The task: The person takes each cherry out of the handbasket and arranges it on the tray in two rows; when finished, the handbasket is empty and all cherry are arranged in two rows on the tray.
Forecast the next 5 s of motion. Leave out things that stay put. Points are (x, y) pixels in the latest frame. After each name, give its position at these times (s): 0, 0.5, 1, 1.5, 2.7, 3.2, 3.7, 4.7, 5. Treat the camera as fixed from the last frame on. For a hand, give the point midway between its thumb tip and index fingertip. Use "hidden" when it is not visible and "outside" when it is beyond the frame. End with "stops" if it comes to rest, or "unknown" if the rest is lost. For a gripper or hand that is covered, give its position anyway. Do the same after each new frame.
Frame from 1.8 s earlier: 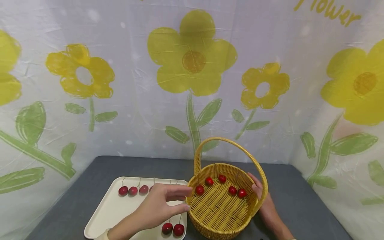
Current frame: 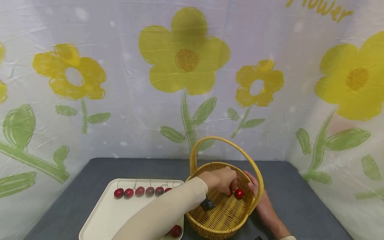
red cherry: (231, 191) (223, 189) (179, 199) (145, 221) (152, 229) stops
left hand: (226, 191) (220, 189) (179, 198) (146, 221) (152, 214) (180, 190) (213, 182) (234, 195) (230, 203)

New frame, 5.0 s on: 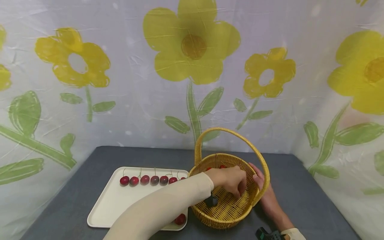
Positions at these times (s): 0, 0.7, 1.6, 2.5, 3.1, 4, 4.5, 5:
red cherry: (239, 190) (232, 199) (228, 189) (158, 212) (140, 215) (142, 216) stops
left hand: (234, 195) (229, 196) (224, 190) (156, 209) (139, 215) (139, 215) (150, 193) (189, 177)

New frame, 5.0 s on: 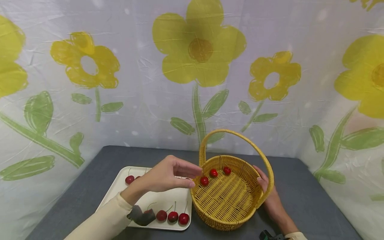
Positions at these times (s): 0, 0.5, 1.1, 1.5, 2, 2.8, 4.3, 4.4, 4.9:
red cherry: (204, 181) (204, 181) hidden hidden hidden (209, 182) (140, 217) stops
left hand: (194, 177) (210, 174) (203, 179) (205, 180) (205, 181) (208, 182) (140, 217) (141, 216) (141, 211)

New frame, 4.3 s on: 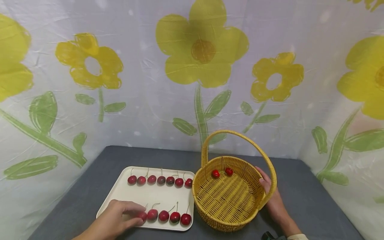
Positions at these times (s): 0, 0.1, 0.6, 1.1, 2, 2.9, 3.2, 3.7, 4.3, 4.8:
red cherry: (215, 174) (215, 174) (215, 174) (215, 174) (215, 174) hidden hidden (226, 178) (217, 179) (178, 176)
left hand: (142, 217) (143, 216) (143, 211) (173, 185) (222, 171) (218, 173) (217, 175) (223, 179) (216, 178) (176, 176)

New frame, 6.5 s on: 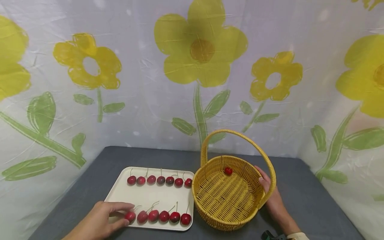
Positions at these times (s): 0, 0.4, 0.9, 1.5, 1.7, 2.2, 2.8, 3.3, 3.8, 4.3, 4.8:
red cherry: (228, 171) (228, 171) (228, 171) (228, 171) (228, 171) (230, 171) (230, 172) (234, 175) (239, 178) (221, 183) (170, 189)
left hand: (129, 213) (147, 190) (196, 173) (226, 167) (225, 168) (222, 172) (225, 172) (224, 175) (236, 178) (218, 183) (169, 188)

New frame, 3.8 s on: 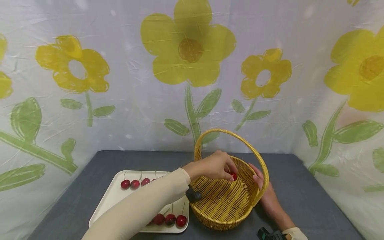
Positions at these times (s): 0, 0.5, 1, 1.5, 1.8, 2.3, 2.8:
red cherry: (233, 177) (215, 183) (163, 192) (117, 208) (108, 219) (114, 221) (112, 221)
left hand: (230, 176) (212, 183) (162, 190) (118, 207) (109, 218) (115, 220) (113, 206)

